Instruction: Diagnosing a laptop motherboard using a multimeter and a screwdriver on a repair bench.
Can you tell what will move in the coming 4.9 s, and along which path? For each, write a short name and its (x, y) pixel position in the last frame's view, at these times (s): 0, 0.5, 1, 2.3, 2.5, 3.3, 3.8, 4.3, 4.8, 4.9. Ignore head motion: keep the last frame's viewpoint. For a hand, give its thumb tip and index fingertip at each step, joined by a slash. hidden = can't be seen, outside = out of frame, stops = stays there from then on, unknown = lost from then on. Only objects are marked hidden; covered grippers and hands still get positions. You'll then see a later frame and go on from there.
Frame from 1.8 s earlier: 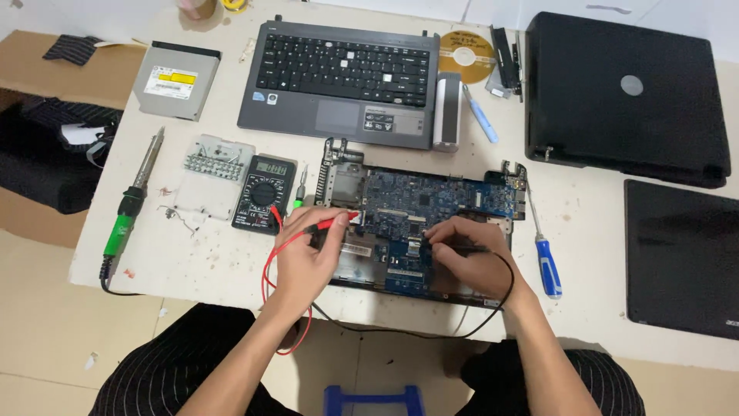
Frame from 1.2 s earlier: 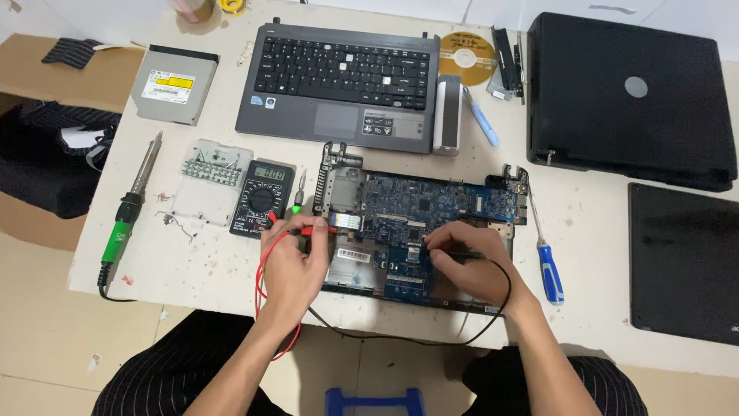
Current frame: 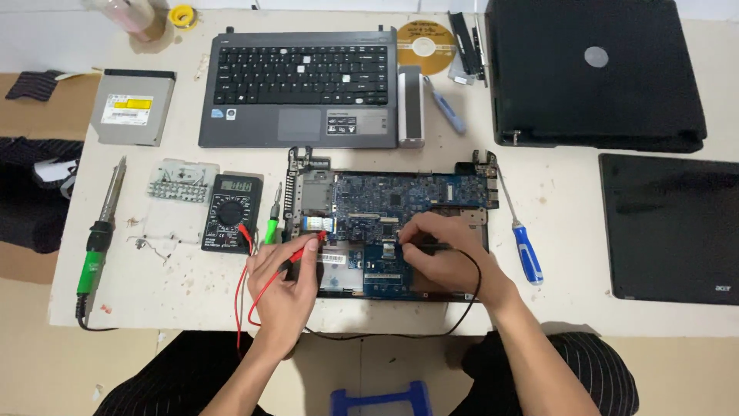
red multimeter probe: (306, 247) (310, 249) (319, 251) (333, 250) (332, 251) (318, 245) (299, 242) (299, 239) (313, 251) (310, 246)
black multimeter probe: (428, 245) (428, 245) (428, 245) (419, 240) (377, 239) (374, 238) (377, 233) (395, 230) (401, 235) (401, 233)
white ribbon cable with blue tip: (319, 224) (319, 224) (321, 223) (346, 225) (343, 227) (335, 225) (338, 222) (342, 222) (320, 220) (320, 220)
left hand: (311, 243)/(315, 240) (319, 248)/(321, 239) (324, 251)/(327, 238) (338, 260)/(341, 241) (335, 259)/(341, 248) (321, 250)/(325, 242) (308, 238)/(309, 228) (306, 236)/(309, 228) (323, 244)/(331, 235) (322, 240)/(324, 235)
right hand: (405, 242)/(400, 243) (407, 248)/(405, 250) (408, 249)/(406, 252) (391, 237)/(391, 241) (357, 231)/(353, 230) (347, 223)/(353, 228) (349, 222)/(354, 230) (374, 221)/(371, 223) (382, 229)/(375, 226) (382, 229)/(375, 228)

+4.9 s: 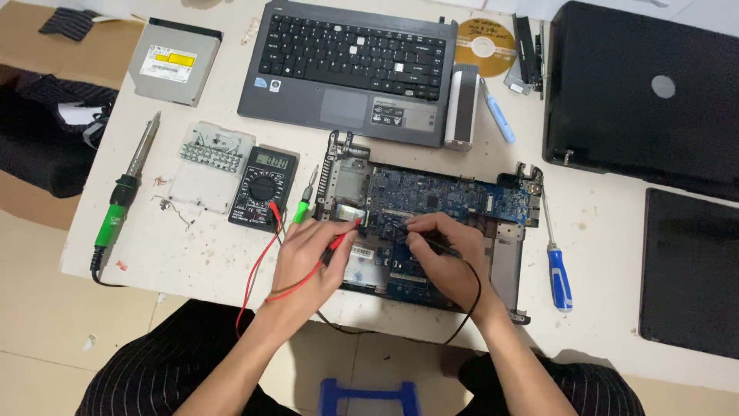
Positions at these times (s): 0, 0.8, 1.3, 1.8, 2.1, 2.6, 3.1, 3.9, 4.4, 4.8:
red multimeter probe: (341, 238) (353, 229) (355, 227) (355, 225) (354, 225) (349, 218) (362, 214) (415, 227) (418, 234) (418, 234)
black multimeter probe: (434, 239) (419, 230) (420, 226) (421, 227) (420, 227) (418, 235) (462, 231) (515, 218) (488, 221) (479, 212)
left hand: (354, 234)/(357, 229) (366, 227)/(374, 218) (365, 225)/(373, 217) (365, 221)/(372, 214) (365, 222)/(370, 215) (361, 214)/(368, 203) (374, 212)/(377, 202) (428, 226)/(432, 218) (433, 232)/(436, 226) (433, 233)/(436, 227)
right hand: (415, 232)/(408, 230) (403, 218)/(397, 206) (401, 213)/(396, 201) (401, 214)/(396, 203) (401, 212)/(395, 200) (398, 215)/(397, 203) (431, 216)/(431, 208) (482, 220)/(477, 211) (465, 214)/(458, 214) (456, 213)/(456, 211)

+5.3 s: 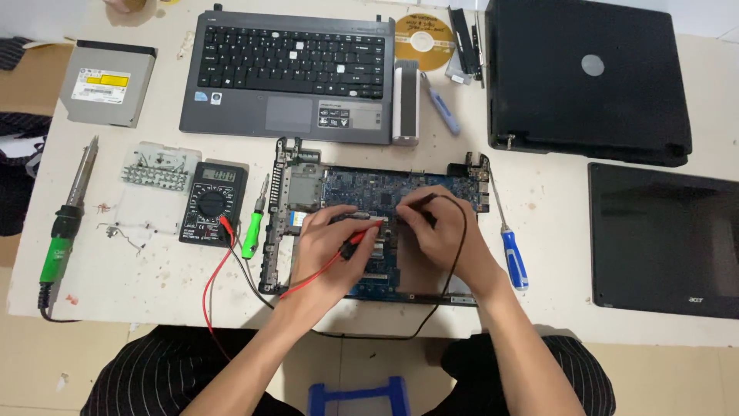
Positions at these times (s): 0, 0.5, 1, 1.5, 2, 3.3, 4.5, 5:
red multimeter probe: (360, 236) (356, 238) (356, 242) (360, 246) (361, 255) (335, 277) (340, 303) (340, 304)
black multimeter probe: (419, 203) (431, 203) (434, 215) (425, 218) (422, 225) (422, 237) stops
left hand: (374, 231)/(375, 226) (368, 235)/(369, 229) (370, 238)/(372, 235) (373, 243)/(375, 239) (374, 251)/(374, 249) (347, 269)/(348, 276) (353, 298)/(353, 307) (351, 299)/(347, 311)
right hand: (400, 206)/(406, 212) (408, 204)/(405, 207) (409, 217)/(408, 217) (405, 215)/(410, 221) (401, 225)/(408, 234) (399, 238)/(408, 248) (405, 231)/(407, 262) (406, 236)/(408, 264)

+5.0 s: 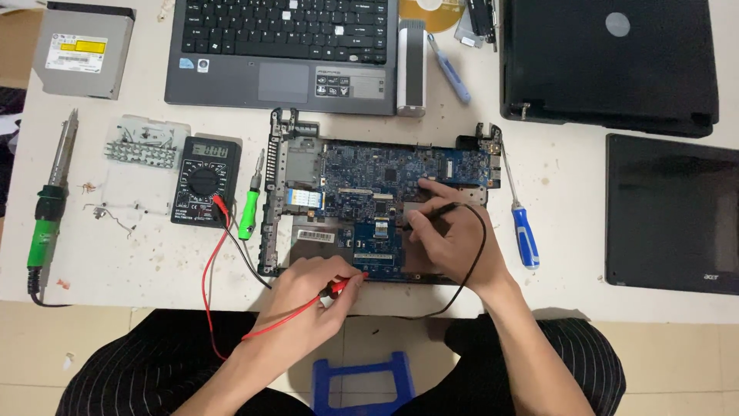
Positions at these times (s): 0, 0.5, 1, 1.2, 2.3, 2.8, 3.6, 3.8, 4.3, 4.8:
black multimeter probe: (435, 214) (441, 230) (446, 232) (443, 233) (453, 229) (450, 224) (450, 225) (448, 226) stops
left hand: (356, 279)/(352, 292) (357, 282)/(356, 288) (355, 283)/(355, 291) (355, 280)/(351, 288) (357, 279)/(351, 289) (359, 281)/(354, 292) (358, 281)/(354, 291) (358, 280)/(353, 292) (361, 276)/(362, 276) (363, 277)/(361, 281)
right hand: (413, 213)/(415, 242) (419, 223)/(412, 244) (425, 223)/(414, 242) (424, 225)/(412, 240) (433, 220)/(420, 237) (431, 217)/(418, 237) (430, 218)/(418, 237) (428, 219)/(417, 234) stops

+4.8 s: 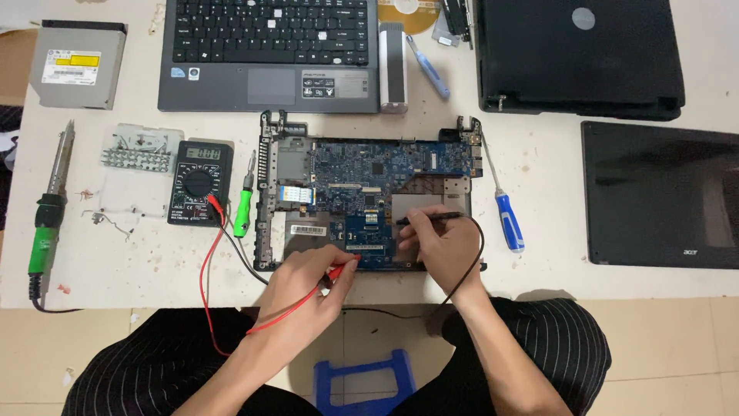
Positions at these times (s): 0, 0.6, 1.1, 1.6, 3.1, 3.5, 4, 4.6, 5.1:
red multimeter probe: (338, 270) (344, 272) (342, 272) (343, 272) (309, 228) (288, 182) (336, 201) (365, 211) (379, 224)
black multimeter probe: (431, 217) (420, 214) (426, 211) (429, 211) (433, 207) (428, 206) (451, 195) (536, 152) (527, 134)
left hand: (354, 263)/(353, 269) (356, 265)/(355, 271) (354, 265)/(354, 273) (355, 267)/(354, 275) (321, 230)/(327, 214) (300, 181)/(302, 166) (353, 195)/(352, 192) (384, 209)/(383, 203) (398, 224)/(397, 216)
right hand: (411, 210)/(403, 234) (403, 209)/(400, 223) (408, 207)/(405, 223) (410, 205)/(405, 228) (415, 201)/(407, 212) (410, 201)/(402, 209) (432, 196)/(427, 203) (514, 146)/(515, 136) (505, 123)/(495, 139)

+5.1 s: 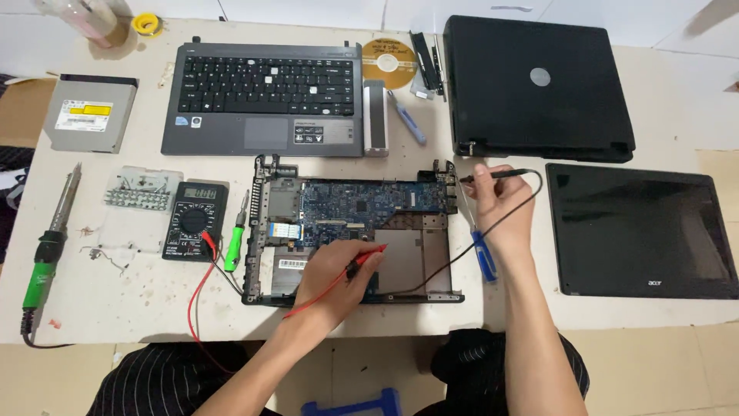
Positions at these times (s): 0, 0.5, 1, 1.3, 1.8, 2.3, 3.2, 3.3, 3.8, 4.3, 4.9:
red multimeter probe: (365, 257) (363, 261) (363, 260) (363, 259) (360, 261) (360, 260) (360, 260) (359, 261) (359, 260) (364, 244) (369, 233)
black multimeter probe: (497, 174) (480, 178) (470, 180) (476, 178) (474, 179) (473, 178) (469, 186) (464, 189) (467, 191) (453, 194) (447, 194)
left hand: (382, 256)/(381, 249) (382, 261)/(380, 254) (379, 260)/(381, 252) (380, 260)/(379, 251) (377, 260)/(378, 253) (377, 260)/(377, 255) (377, 261)/(377, 254) (375, 260)/(377, 253) (374, 259)/(375, 253) (374, 249)/(377, 235) (381, 236)/(386, 223)
right hand: (477, 165)/(470, 179) (463, 178)/(459, 181) (456, 178)/(453, 178) (461, 175)/(458, 173) (459, 177)/(456, 176) (459, 177)/(457, 177) (452, 186)/(450, 198) (450, 185)/(445, 192) (446, 192)/(446, 199) (433, 193)/(428, 190) (428, 191)/(423, 190)

